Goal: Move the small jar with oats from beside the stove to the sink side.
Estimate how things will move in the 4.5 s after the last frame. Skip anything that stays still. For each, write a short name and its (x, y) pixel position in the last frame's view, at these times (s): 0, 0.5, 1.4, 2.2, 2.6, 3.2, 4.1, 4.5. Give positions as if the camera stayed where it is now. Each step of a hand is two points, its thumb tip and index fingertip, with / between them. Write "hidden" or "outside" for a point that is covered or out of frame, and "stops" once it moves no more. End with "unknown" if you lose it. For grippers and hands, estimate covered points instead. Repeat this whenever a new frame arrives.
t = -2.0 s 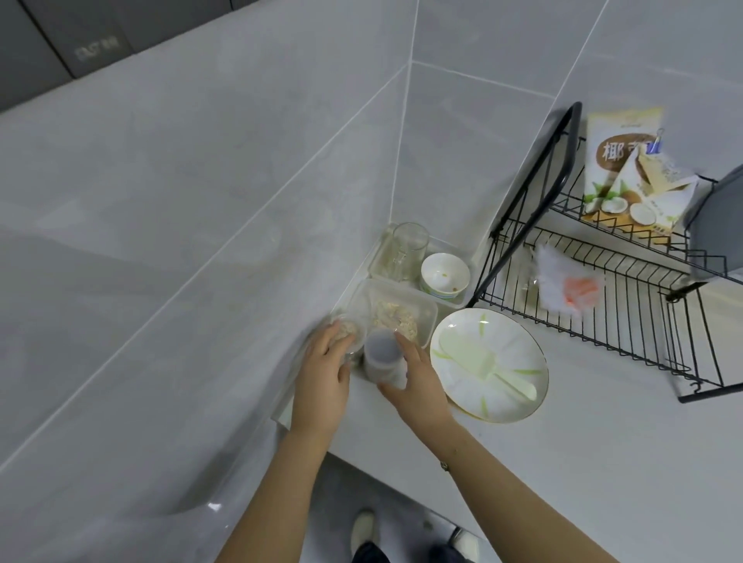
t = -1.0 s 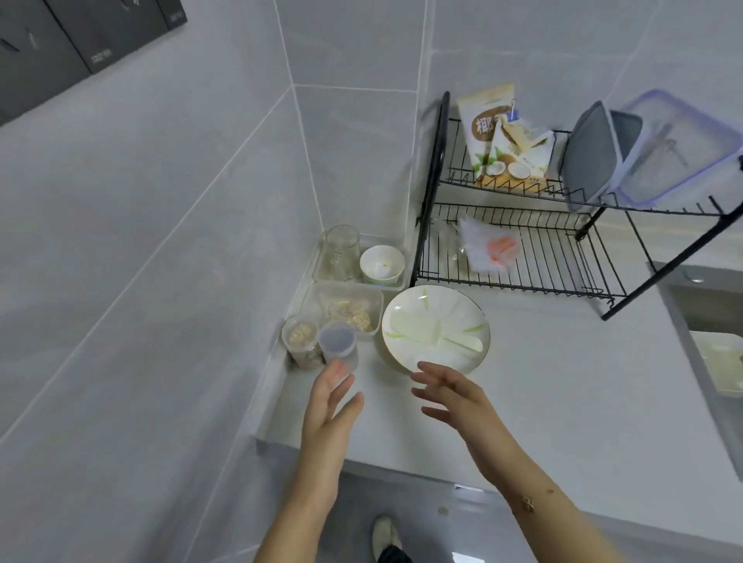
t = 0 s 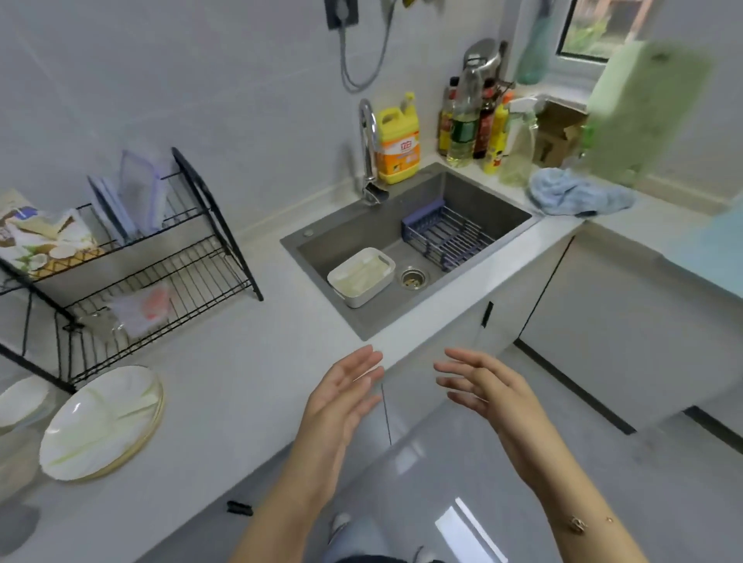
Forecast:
left hand: (369, 379)/(375, 350) (560, 319)/(567, 306) outside outside unknown
right hand: (466, 371)/(444, 356) (634, 358)/(616, 340) outside outside unknown

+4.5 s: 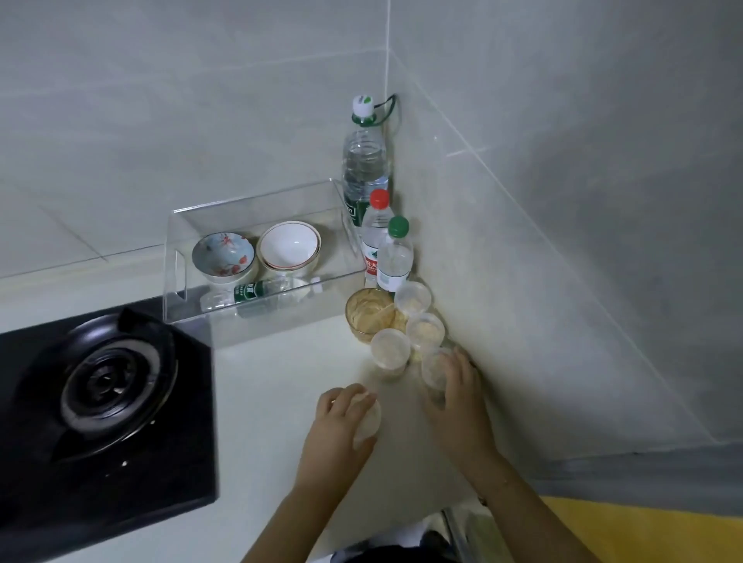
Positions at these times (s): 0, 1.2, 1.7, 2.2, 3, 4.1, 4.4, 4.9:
small clear jar of oats: (363, 419) (263, 471) outside hidden hidden hidden hidden hidden
small clear jar of oats: (439, 371) (360, 419) (245, 531) outside hidden hidden hidden hidden
left hand: (377, 444)/(377, 399) (219, 454)/(280, 425) outside unknown
right hand: (422, 401)/(436, 360) (361, 407)/(335, 401) (218, 509)/(193, 532) outside unknown

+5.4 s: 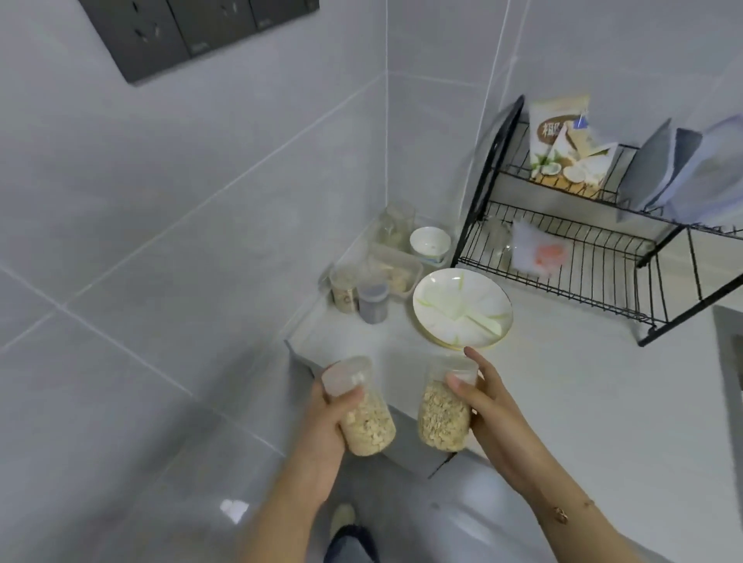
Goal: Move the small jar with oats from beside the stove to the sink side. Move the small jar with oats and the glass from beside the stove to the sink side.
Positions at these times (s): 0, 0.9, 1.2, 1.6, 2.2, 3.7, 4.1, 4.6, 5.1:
small clear jar of oats: (360, 406) (334, 318) (328, 302) (324, 293) (309, 286) hidden hidden hidden hidden
small clear jar of oats: (447, 404) (364, 324) (357, 307) (352, 304) (338, 293) hidden hidden hidden hidden
left hand: (373, 391)/(361, 372) (338, 315)/(327, 319) (330, 304)/(330, 307) (326, 302)/(325, 306) (351, 305)/(366, 303) unknown
right hand: (450, 382)/(458, 347) (370, 340)/(382, 334) (361, 322)/(371, 319) (361, 314)/(370, 321) (434, 340)/(418, 331) unknown

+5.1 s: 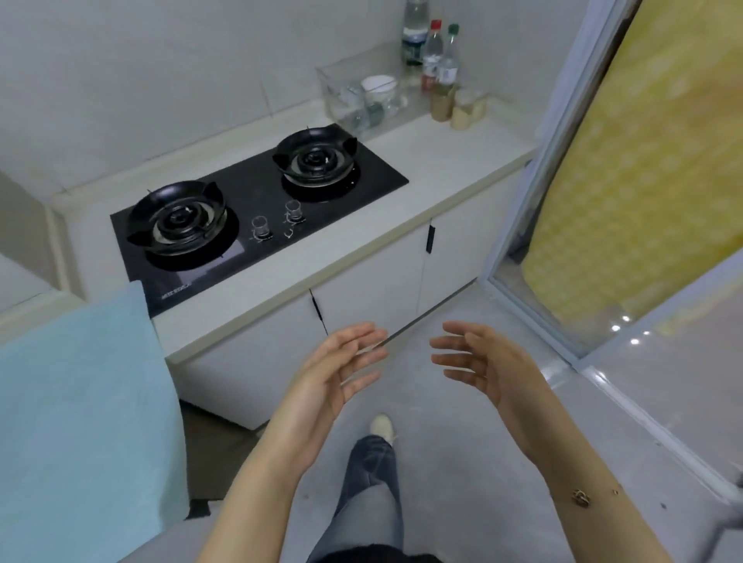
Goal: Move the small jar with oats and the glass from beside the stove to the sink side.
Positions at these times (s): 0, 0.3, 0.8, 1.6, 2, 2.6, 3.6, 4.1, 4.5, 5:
small clear jar of oats: (462, 111) (462, 111) (462, 111) (462, 111) (464, 110) (449, 125) (445, 122) (448, 105) (471, 100) (482, 129)
small clear jar of oats: (476, 106) (476, 106) (476, 106) (476, 106) (476, 106) (473, 105) (480, 120) (489, 115) (508, 89) (510, 106)
left hand: (357, 345)/(375, 326) (393, 218)/(407, 209) (473, 124)/(482, 122) (478, 76)/(479, 70) (475, 97)/(466, 82) (464, 106)/(449, 92) (467, 99)/(449, 100) (447, 56)/(448, 67) (463, 52)/(488, 54) (478, 75)/(493, 87)
right hand: (467, 335)/(442, 329) (473, 224)/(455, 220) (533, 135)/(519, 131) (525, 77)/(517, 75) (507, 80)/(504, 74) (473, 87)/(475, 74) (480, 99)/(477, 80) (497, 58)/(476, 74) (526, 24)/(498, 59) (526, 34)/(501, 84)

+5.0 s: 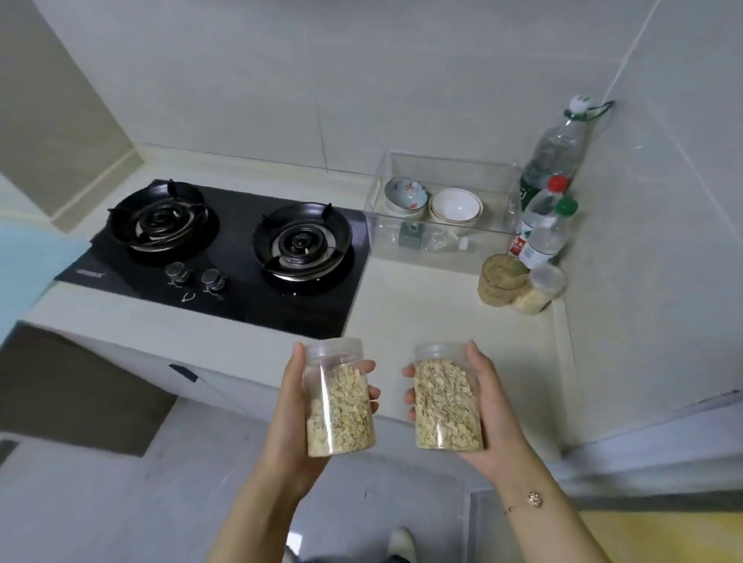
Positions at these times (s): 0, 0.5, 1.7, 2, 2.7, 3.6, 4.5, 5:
small clear jar of oats: (338, 397) (31, 526) outside outside hidden hidden hidden hidden
small clear jar of oats: (447, 397) (227, 449) outside outside outside hidden hidden hidden
left hand: (306, 342)/(373, 365) outside/(83, 458) outside outside unknown
right hand: (459, 344)/(402, 369) (215, 387)/(159, 442) outside outside unknown

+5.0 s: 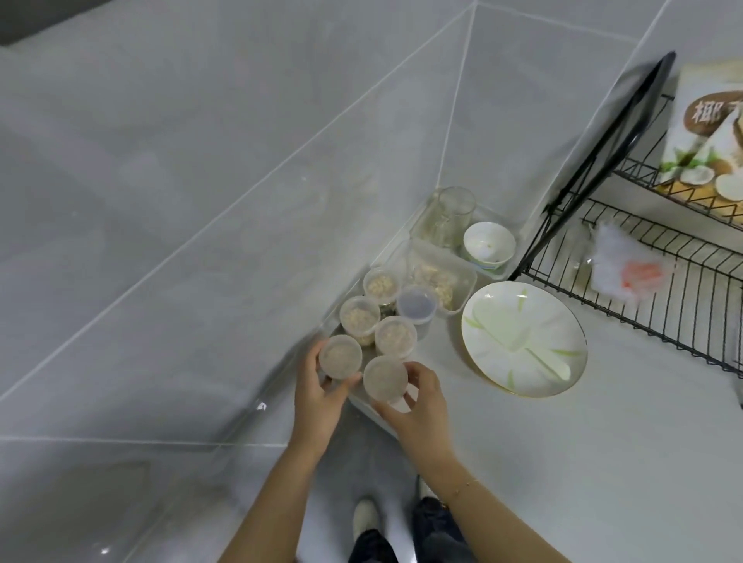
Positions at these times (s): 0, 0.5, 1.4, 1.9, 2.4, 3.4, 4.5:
small clear jar of oats: (385, 381) (377, 378) (370, 372) (370, 372) (370, 372) hidden hidden
left hand: (359, 375)/(333, 342) (336, 376)/(319, 361) (324, 375)/(340, 371) (342, 422)/(363, 405) (440, 528)/(465, 504) unknown
right hand: (372, 396)/(394, 369) (377, 399)/(395, 384) (416, 358)/(405, 353) (462, 421)/(440, 404) outside/(573, 551) unknown

